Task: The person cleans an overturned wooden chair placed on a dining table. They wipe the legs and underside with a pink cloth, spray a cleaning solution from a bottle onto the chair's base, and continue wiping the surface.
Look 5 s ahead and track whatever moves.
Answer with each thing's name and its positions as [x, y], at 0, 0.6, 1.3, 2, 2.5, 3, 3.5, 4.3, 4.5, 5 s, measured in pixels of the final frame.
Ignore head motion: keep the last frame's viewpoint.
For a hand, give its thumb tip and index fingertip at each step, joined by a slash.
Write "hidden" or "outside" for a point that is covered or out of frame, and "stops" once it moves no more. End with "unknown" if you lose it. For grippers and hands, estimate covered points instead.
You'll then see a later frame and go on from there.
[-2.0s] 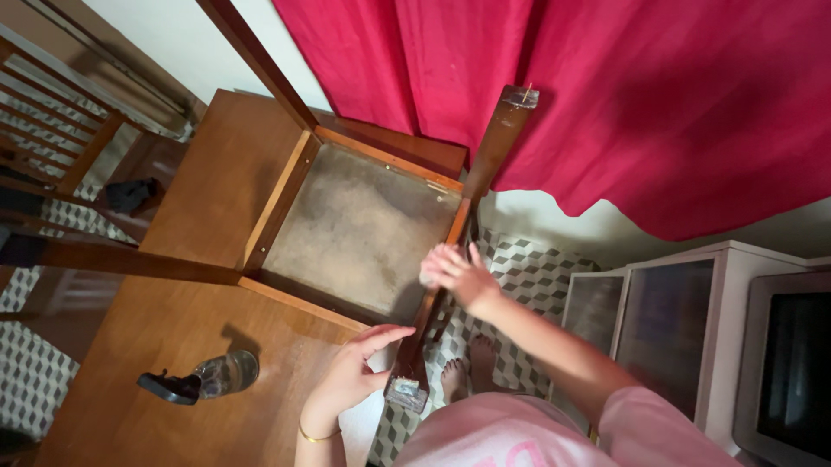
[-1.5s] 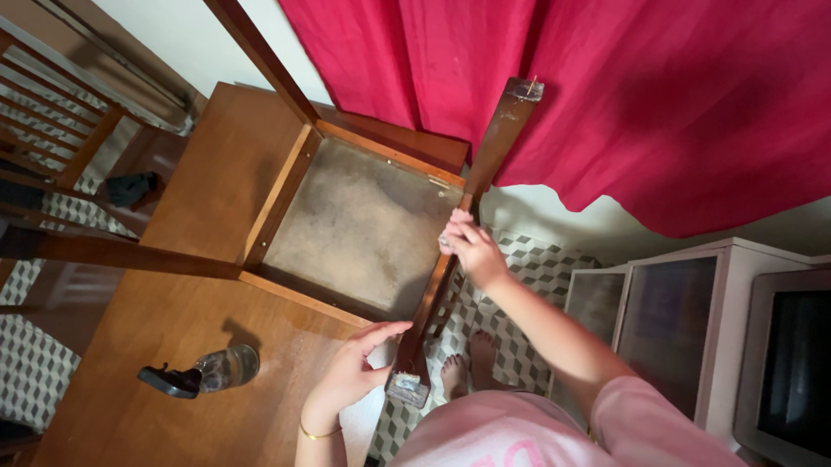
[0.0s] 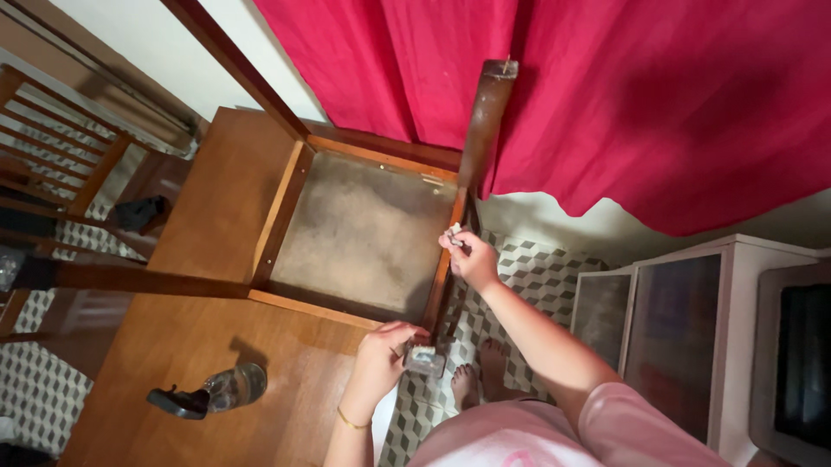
pink cloth: [452, 239] [471, 223] [486, 98] [467, 132] [461, 168] [464, 211] [439, 206] [450, 180] [424, 186] [467, 103]
left hand: [410, 351]/[424, 333] [400, 328]/[398, 296] [383, 297]/[382, 273] [386, 290]/[387, 266] [383, 298]/[382, 274] [395, 287]/[395, 266] [429, 204]/[435, 179] [420, 178]/[424, 180] [414, 150]/[418, 155] [451, 81]/[468, 81]
right hand: [448, 245]/[445, 244] [480, 223]/[482, 213] [470, 106]/[483, 96] [458, 134]/[469, 134] [457, 168]/[465, 170] [467, 198]/[466, 194] [454, 189]/[445, 179] [464, 160]/[465, 159] [473, 156]/[474, 151] [552, 160]/[544, 157]

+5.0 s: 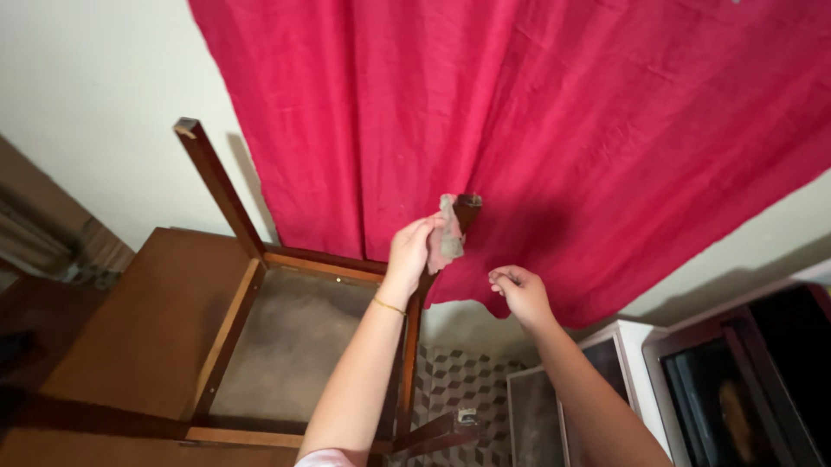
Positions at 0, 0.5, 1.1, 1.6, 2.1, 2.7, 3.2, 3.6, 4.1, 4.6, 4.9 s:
pink cloth: [445, 236] [444, 254] [422, 285] [401, 280] [352, 274] [310, 262] [264, 258] [265, 263] [307, 279] [337, 286] [374, 294]
left hand: [432, 220]/[445, 221] [438, 253]/[438, 238] [421, 295]/[419, 273] [394, 282]/[395, 278] [341, 270]/[341, 270] [300, 257]/[301, 258] [251, 264]/[244, 259] [264, 271]/[266, 267] [316, 287]/[314, 287] [349, 292]/[349, 295] [380, 300]/[383, 303]
right hand: [499, 277]/[492, 275] [520, 304]/[514, 302] [525, 319]/[519, 317] [438, 264]/[456, 235] [419, 241]/[436, 229] stops

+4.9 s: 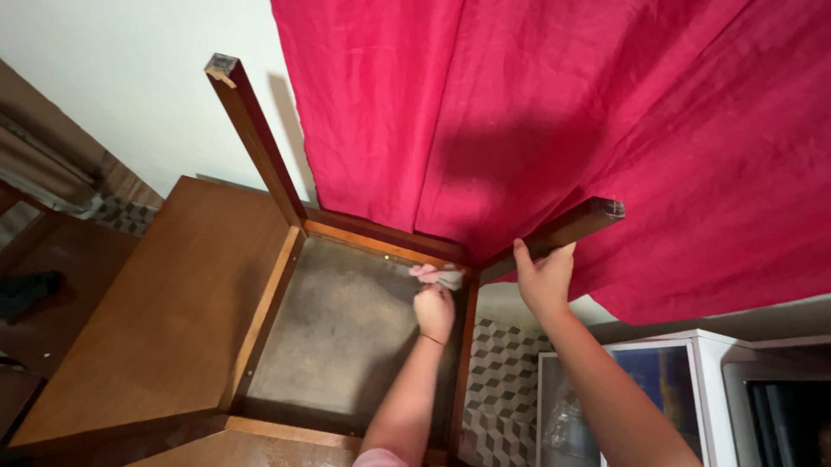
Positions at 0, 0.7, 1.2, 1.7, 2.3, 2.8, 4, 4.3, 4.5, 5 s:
pink cloth: [436, 276] [442, 282] [445, 278] [454, 289] [455, 288] [416, 282] [413, 291] [444, 334] [431, 343] [421, 388]
left hand: [443, 284]/[445, 288] [436, 288]/[439, 282] [459, 288]/[442, 267] [458, 297]/[457, 283] [461, 303]/[463, 292] [415, 296]/[410, 281] [422, 308]/[417, 292] [447, 349]/[455, 342] [421, 343]/[428, 330] [413, 403]/[425, 373]
right hand: [517, 241]/[548, 226] [519, 240]/[549, 224] [517, 241]/[549, 222] [518, 237]/[547, 222] [520, 238]/[552, 223] [519, 240]/[551, 221] [517, 239]/[549, 221] [516, 242]/[549, 224] [520, 256]/[549, 239] [430, 384]/[410, 348]

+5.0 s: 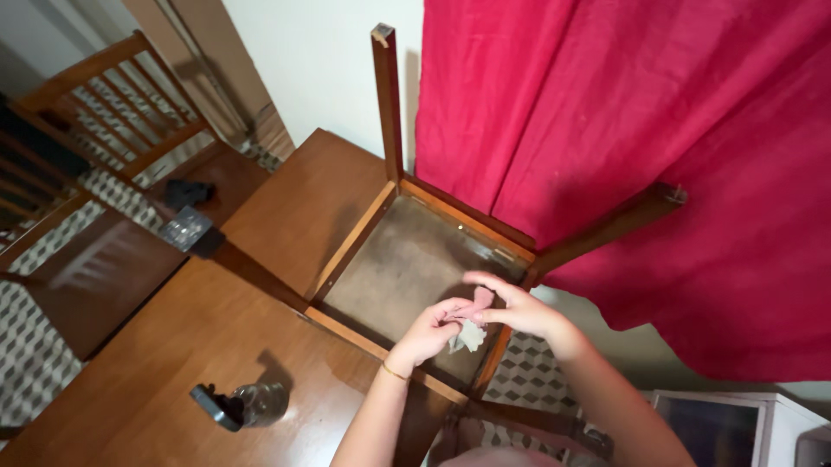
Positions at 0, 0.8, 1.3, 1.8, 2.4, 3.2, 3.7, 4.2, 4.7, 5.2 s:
pink cloth: [470, 319] [454, 338] [449, 331] [438, 333] [424, 334] [462, 293] [523, 298] [532, 312] [515, 306] [496, 301]
clear spray bottle with black trigger: [247, 405] [247, 405] [247, 405] [247, 405] [247, 405] [268, 393] [380, 357] [401, 355] [415, 386] [379, 388]
left hand: [460, 329]/[477, 307] [426, 337]/[428, 327] [420, 332]/[424, 330] [404, 350]/[402, 332] [262, 425]/[205, 455] [271, 372]/[244, 362] [404, 321]/[392, 320] [429, 309]/[413, 319] [446, 349]/[431, 350] [390, 348]/[377, 349]
right hand: [479, 318]/[469, 285] [486, 325]/[477, 318] [476, 333]/[471, 326] [472, 337]/[464, 331] [435, 338]/[427, 316] [474, 295]/[473, 288] [535, 302]/[535, 297] [547, 321]/[547, 314] [529, 313]/[527, 306] [510, 306]/[508, 299]

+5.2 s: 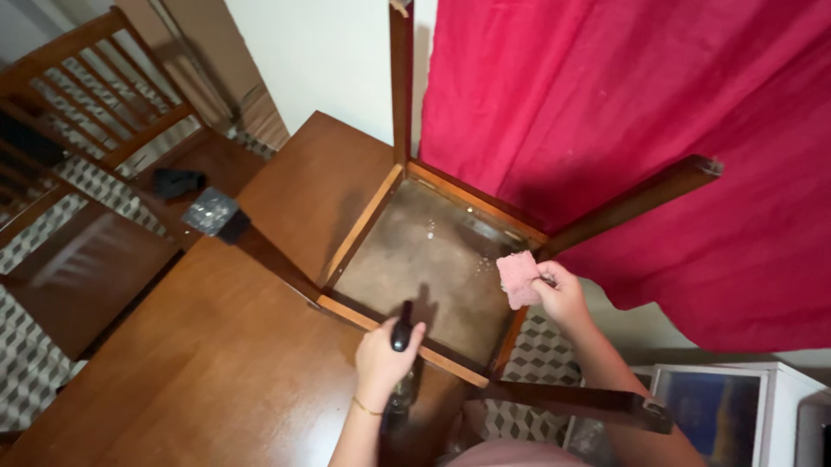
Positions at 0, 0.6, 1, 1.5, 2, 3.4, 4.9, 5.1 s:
pink cloth: [518, 279] [524, 294] [540, 302] [558, 312] [555, 321] [687, 269] [381, 299] [380, 293]
clear spray bottle with black trigger: [400, 370] [383, 391] [408, 410] [424, 421] [417, 431] [371, 406] [267, 340] [275, 347]
left hand: [423, 325]/[407, 327] [406, 348]/[392, 352] [436, 375]/[406, 373] [459, 389]/[428, 379] [459, 394]/[433, 392] [397, 373]/[384, 366] [282, 334]/[235, 329] [322, 370]/[294, 365]
right hand: [532, 283]/[530, 276] [540, 297]/[536, 290] [555, 303]/[553, 293] [572, 315]/[573, 307] [567, 328]/[569, 323] [715, 276]/[730, 270] [389, 294]/[385, 283] [389, 296]/[387, 277]

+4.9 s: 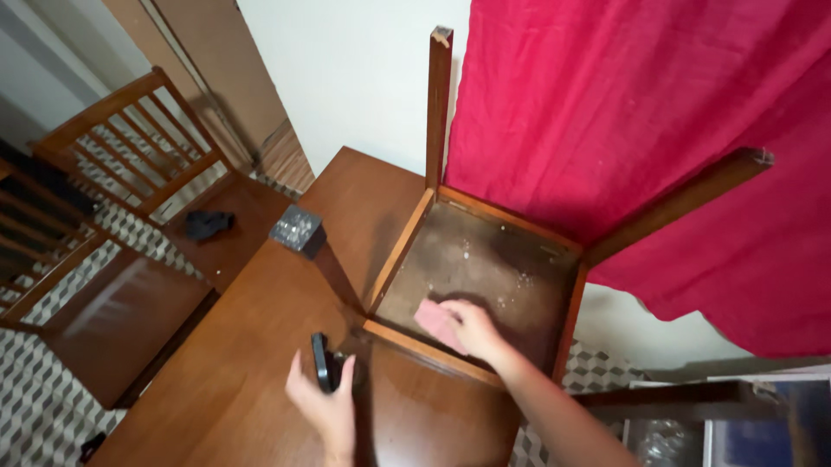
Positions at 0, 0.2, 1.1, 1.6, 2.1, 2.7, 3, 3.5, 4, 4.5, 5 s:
pink cloth: [439, 323] [435, 317] [440, 301] [436, 308] [452, 256] [399, 310] [424, 297] [464, 257] [458, 224] [436, 215] [413, 251]
left hand: [348, 361]/[304, 357] [386, 398]/[358, 395] [416, 360]/[390, 334] stops
right hand: [446, 318]/[441, 306] [445, 320]/[442, 301] [448, 308]/[449, 289] [450, 321]/[440, 309] [462, 265]/[455, 251] [415, 321]/[403, 309] [437, 301]/[427, 291] [473, 263]/[469, 249] [463, 231]/[461, 217] [442, 223]/[435, 209] [422, 259]/[410, 253]

